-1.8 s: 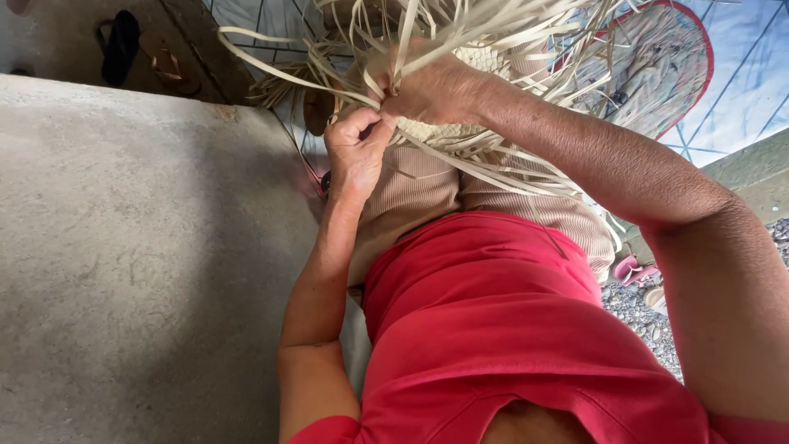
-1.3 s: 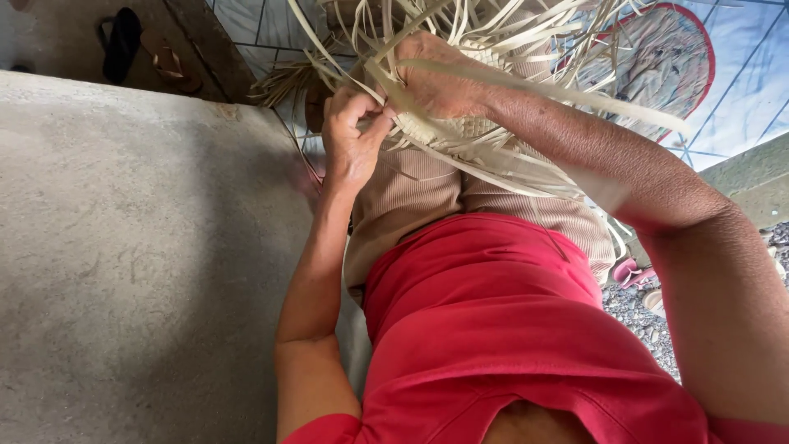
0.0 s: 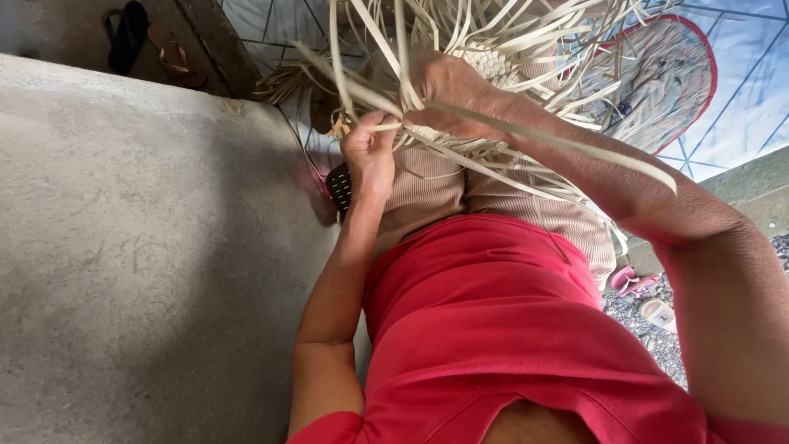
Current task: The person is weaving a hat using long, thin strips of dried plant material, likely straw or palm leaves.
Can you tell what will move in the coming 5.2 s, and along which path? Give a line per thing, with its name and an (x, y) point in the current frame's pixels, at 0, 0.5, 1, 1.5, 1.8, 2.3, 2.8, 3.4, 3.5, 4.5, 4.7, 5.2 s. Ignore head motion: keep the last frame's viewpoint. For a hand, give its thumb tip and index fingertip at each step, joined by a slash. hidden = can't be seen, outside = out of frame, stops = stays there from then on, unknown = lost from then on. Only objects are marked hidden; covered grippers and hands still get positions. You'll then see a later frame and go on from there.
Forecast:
partly woven straw hat with loose strips: (459, 91) (458, 94) (457, 101) (456, 103) (458, 103) (455, 107) (457, 110) (460, 111) (460, 109) (458, 117) stops
left hand: (396, 120)/(394, 114) (398, 123)/(397, 122) (409, 133)/(404, 129) (404, 126)/(406, 125) (410, 132)/(407, 125) (410, 124)/(410, 123) (412, 122)/(414, 119) (407, 123)/(409, 124) (409, 124)/(412, 127) (421, 131)/(420, 129) (427, 129)/(431, 113) (432, 136)/(442, 129)
right hand: (405, 123)/(397, 114) (448, 133)/(405, 121) (388, 110)/(397, 107) (402, 127)/(409, 129) (385, 107)/(391, 111) (406, 115)/(416, 109) (401, 113)/(393, 119) (407, 120)/(408, 126) (410, 135)/(405, 134) (404, 102)/(409, 107) (418, 101)/(432, 113) (411, 118)/(418, 126)

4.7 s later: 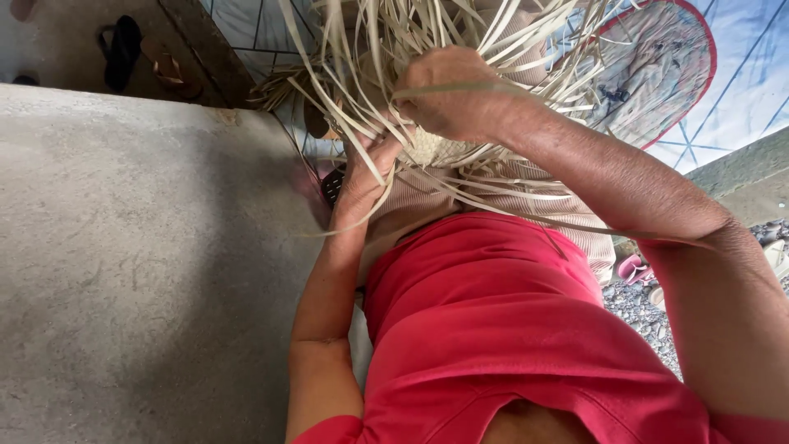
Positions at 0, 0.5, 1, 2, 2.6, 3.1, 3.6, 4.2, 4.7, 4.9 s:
partly woven straw hat with loose strips: (446, 116) (449, 117) (449, 116) (458, 111) (457, 118) (462, 114) (463, 117) (462, 115) (458, 121) (455, 121)
left hand: (414, 129)/(417, 113) (420, 135)/(429, 128) (409, 126)/(410, 110) (413, 119)/(413, 124) (414, 132)/(412, 131) (409, 122)/(416, 133) (403, 122)/(408, 143) (399, 113)/(407, 126) (412, 125)/(403, 116) (413, 128)/(410, 130)
right hand: (404, 101)/(419, 112) (399, 119)/(406, 126) (396, 122)/(411, 124) (452, 165)/(447, 154) (656, 13)/(684, 23) (420, 150)/(435, 144) (440, 167)/(447, 181) (438, 183)/(428, 172) (409, 68)/(396, 80) (414, 60)/(413, 52)

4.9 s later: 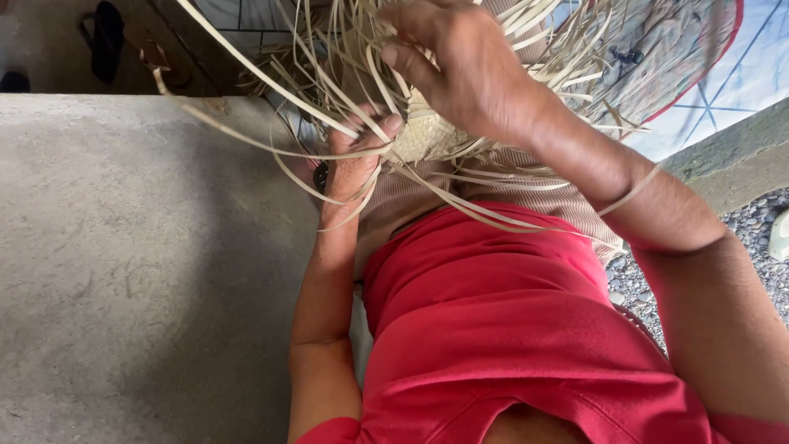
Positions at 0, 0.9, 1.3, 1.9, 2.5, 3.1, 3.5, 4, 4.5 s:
partly woven straw hat with loose strips: (439, 111) (455, 108) (468, 119) (473, 111) (455, 98) (449, 94) (452, 85) (443, 105) (445, 111)
left hand: (396, 119)/(394, 120) (419, 125)/(416, 122) (410, 134)/(408, 132) (405, 128)/(403, 128) (404, 116)/(404, 125) (381, 114)/(370, 98) (409, 95)/(408, 107) (359, 111)/(379, 119) (379, 150)/(378, 140)
right hand: (384, 49)/(384, 39) (416, 125)/(405, 104) (487, 12)/(501, 21) outside (410, 160)/(387, 127) (386, 213)/(380, 223) (415, 167)/(430, 133) (414, 169)/(431, 169) (398, 183)/(417, 178)

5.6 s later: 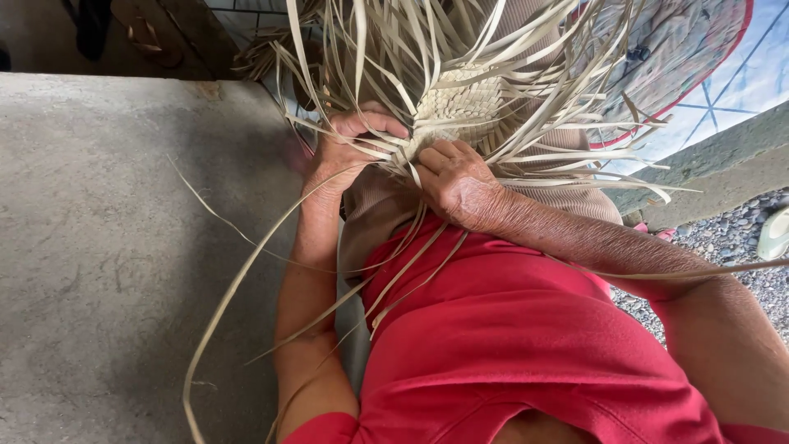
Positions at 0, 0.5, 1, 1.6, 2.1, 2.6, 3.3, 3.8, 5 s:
left hand: (405, 150)/(405, 131) (404, 140)/(403, 128) (411, 144)/(409, 140) (400, 139)/(400, 135) (400, 125)/(397, 132) (390, 127)/(397, 126) (405, 130)/(395, 125) (404, 131)/(401, 127) (416, 129)/(409, 139)
right hand: (413, 180)/(426, 177) (411, 176)/(424, 174) (401, 187)/(419, 177) (406, 180)/(421, 177) (406, 180)/(421, 175) (399, 171)/(416, 172) (395, 173)/(417, 162) (395, 111)/(388, 121) (461, 184)/(471, 135)

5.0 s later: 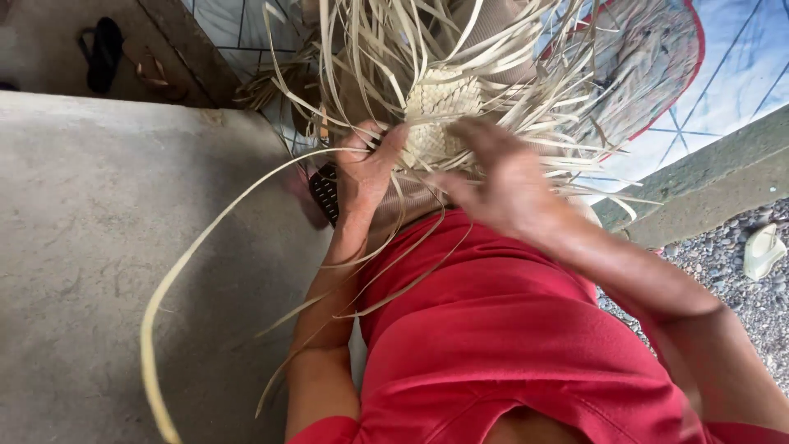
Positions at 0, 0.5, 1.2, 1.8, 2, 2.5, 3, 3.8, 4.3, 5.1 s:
partly woven straw hat with loose strips: (441, 116) (438, 118) (450, 86) (485, 134) (486, 111) (469, 70) (442, 91) (445, 115) (458, 93) (463, 90)
left hand: (409, 127)/(402, 137) (332, 100)/(332, 103) (337, 160)/(368, 187) (396, 3)/outside outside (355, 101)/(351, 90) (397, 107)/(391, 108) (427, 138)/(418, 134) (411, 118)/(410, 115) (422, 116)/(408, 112)
right hand: (451, 172)/(458, 128) (426, 171)/(428, 170) (433, 153)/(444, 148) (461, 194)/(450, 198) (464, 176)/(461, 178) (455, 146)/(453, 139) (517, 125)/(508, 107) outside/(328, 18) (441, 114)/(443, 132) (413, 134)/(424, 136)

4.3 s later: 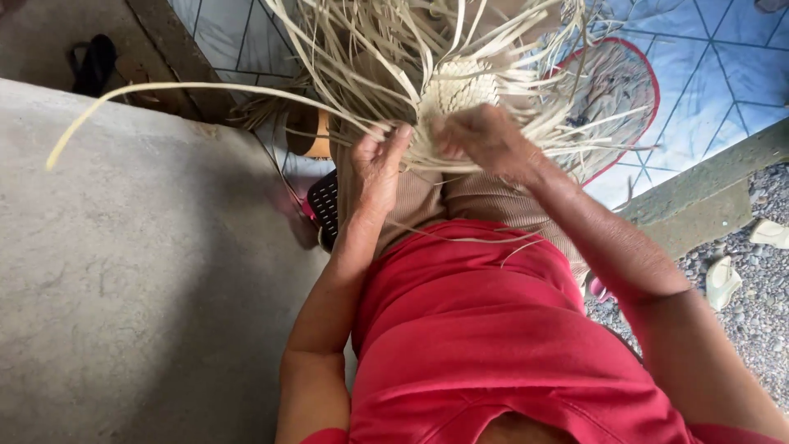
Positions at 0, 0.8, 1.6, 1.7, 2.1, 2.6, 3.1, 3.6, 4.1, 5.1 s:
left hand: (412, 122)/(410, 120) (421, 123)/(407, 121) (415, 131)/(399, 123) (412, 131)/(395, 124) (419, 129)/(409, 122) (418, 139)/(410, 127) (408, 134)/(409, 139) (357, 171)/(355, 163) (377, 144)/(368, 153) (402, 156)/(398, 156)
right hand: (440, 120)/(441, 138) (411, 141)/(421, 144) (416, 136)/(409, 128) (412, 134)/(403, 125) (408, 134)/(409, 126) (336, 251)/(315, 234) (418, 149)/(421, 156) (412, 141)/(419, 154) (410, 152)/(415, 161) (414, 164)/(421, 162)

